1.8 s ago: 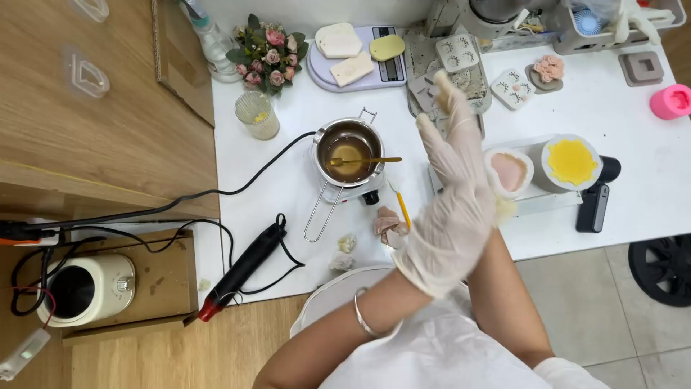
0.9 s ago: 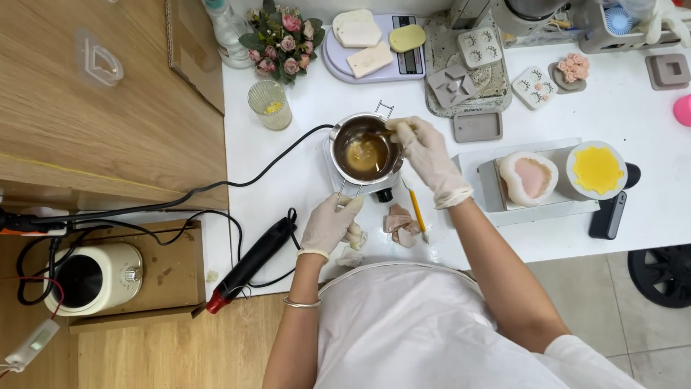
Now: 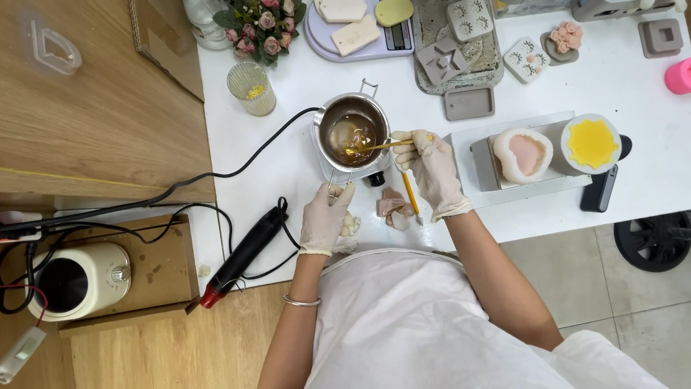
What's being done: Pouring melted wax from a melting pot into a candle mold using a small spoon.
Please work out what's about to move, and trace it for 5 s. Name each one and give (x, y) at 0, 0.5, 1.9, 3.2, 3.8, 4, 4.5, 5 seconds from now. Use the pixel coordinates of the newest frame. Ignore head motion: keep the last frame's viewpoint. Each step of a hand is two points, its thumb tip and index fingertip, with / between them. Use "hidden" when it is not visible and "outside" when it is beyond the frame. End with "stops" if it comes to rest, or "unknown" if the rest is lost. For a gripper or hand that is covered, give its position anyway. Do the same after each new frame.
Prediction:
small gold spoon: (383, 146) (434, 129) (445, 139) (435, 128) (581, 146) (579, 158) (522, 139) (396, 141)
right hand: (418, 128)/(398, 137) (482, 121)/(456, 123) (488, 133)/(458, 134) (484, 115)/(452, 122) (645, 156)/(605, 151) (635, 168)/(601, 162) (578, 151)/(545, 143) (417, 127)/(401, 134)

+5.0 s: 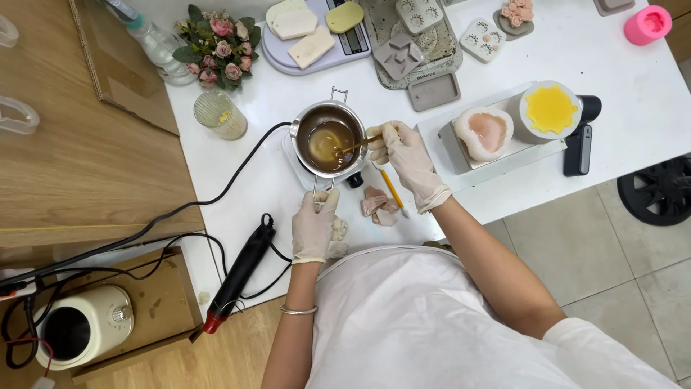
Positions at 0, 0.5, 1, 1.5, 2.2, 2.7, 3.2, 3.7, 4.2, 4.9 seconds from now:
small gold spoon: (365, 142) (364, 141) (470, 116) (530, 131) (523, 116) (368, 138) (364, 147) (398, 129) (525, 123) (526, 121)
right hand: (385, 124)/(372, 133) (400, 126)/(381, 134) (527, 105)/(496, 111) (600, 123)/(570, 127) (568, 118)/(551, 116) (399, 119)/(381, 127) (399, 127)/(381, 138) (446, 111)/(421, 119) (591, 122)/(561, 121) (582, 113)/(556, 120)

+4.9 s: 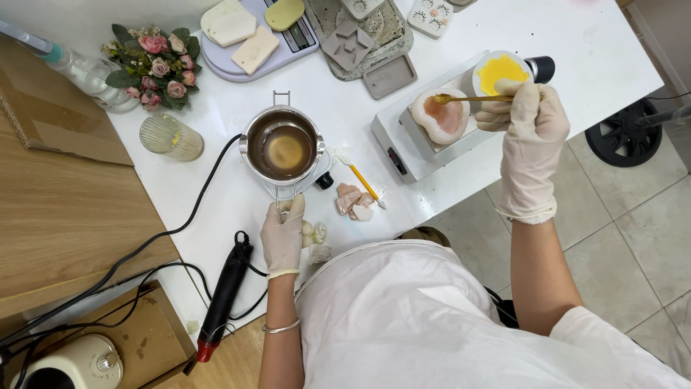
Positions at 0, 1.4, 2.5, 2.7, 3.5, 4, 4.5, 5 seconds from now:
small gold spoon: (476, 98) (326, 142) (486, 112) (493, 109) (323, 142) (327, 137) (463, 102) (490, 110)
right hand: (528, 83)/(505, 93) (363, 113)/(344, 128) (555, 95)/(522, 106) (571, 95)/(529, 104) (344, 114)/(331, 130) (369, 107)/(347, 121) (526, 92)/(499, 94) (562, 95)/(527, 105)

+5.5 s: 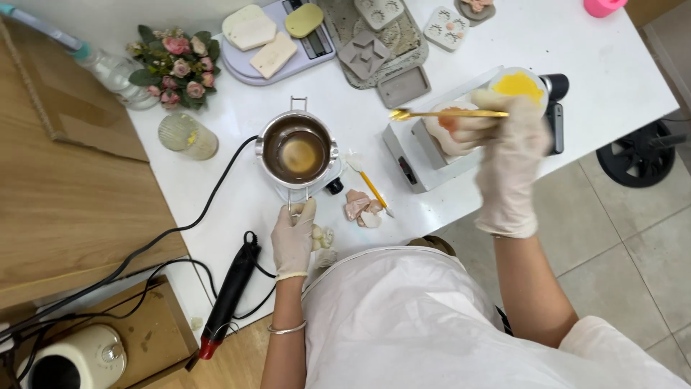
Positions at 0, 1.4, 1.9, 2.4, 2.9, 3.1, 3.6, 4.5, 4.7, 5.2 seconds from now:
small gold spoon: (448, 113) (403, 115) (515, 121) (512, 116) (334, 141) (335, 143) (338, 141) (513, 121) (513, 119) (498, 104)
right hand: (525, 97)/(482, 101) (464, 87)/(430, 103) (588, 103)/(551, 112) (584, 101)/(550, 112) (359, 118)/(344, 126) (355, 118)/(343, 129) (376, 111)/(356, 126) (585, 96)/(549, 108) (583, 86)/(546, 103) (540, 77)/(525, 91)

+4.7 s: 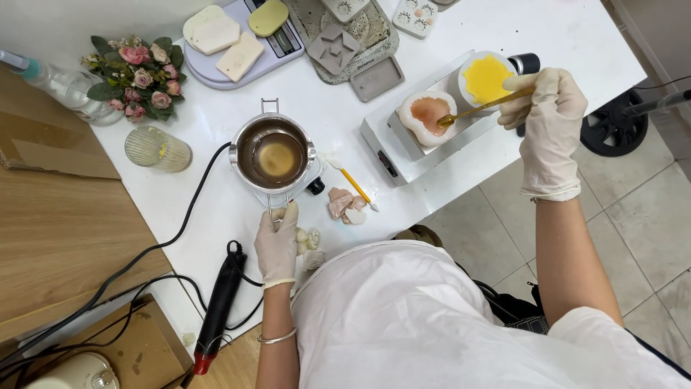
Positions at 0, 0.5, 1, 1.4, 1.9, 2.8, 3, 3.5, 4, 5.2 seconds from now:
small gold spoon: (487, 105) (469, 92) (311, 140) (311, 148) (347, 119) (478, 85) (469, 87) (322, 134) (308, 149) (485, 86)
right hand: (553, 67)/(519, 86) (508, 61)/(496, 77) (331, 108)/(319, 120) (335, 111)/(323, 129) (392, 76)/(369, 98) (528, 40)/(509, 58) (496, 50)/(493, 70) (348, 106)/(334, 116) (336, 112)/(325, 131) (554, 37)/(520, 64)

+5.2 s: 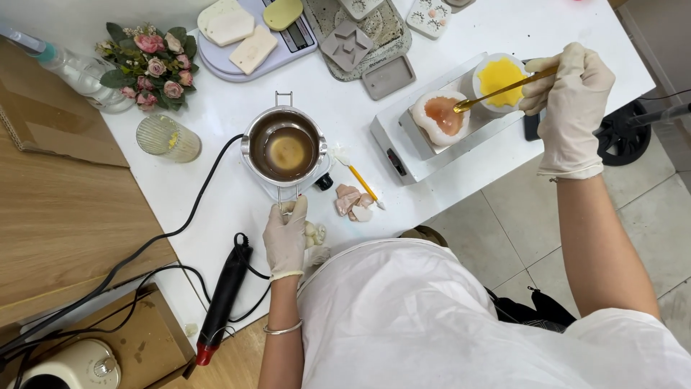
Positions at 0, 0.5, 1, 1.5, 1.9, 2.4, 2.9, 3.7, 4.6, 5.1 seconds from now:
small gold spoon: (504, 88) (482, 95) (351, 120) (320, 142) (321, 141) (405, 100) (495, 108) (488, 105) (310, 143) (314, 144)
left hand: (303, 199)/(303, 208) (302, 199)/(302, 209) (304, 197)/(304, 205) (304, 199)/(301, 209) (301, 197)/(300, 206) (305, 198)/(303, 206) (307, 201)/(306, 209) (293, 209)/(243, 214) (300, 205)/(297, 214) (301, 204)/(296, 213)
right hand: (577, 42)/(541, 68) (484, 85)/(497, 90) (391, 92)/(375, 99) (339, 115)/(329, 128) (354, 108)/(341, 125) (460, 73)/(435, 86) (559, 83)/(531, 96) (559, 96)/(534, 99) (326, 115)/(318, 128) (346, 112)/(331, 129)

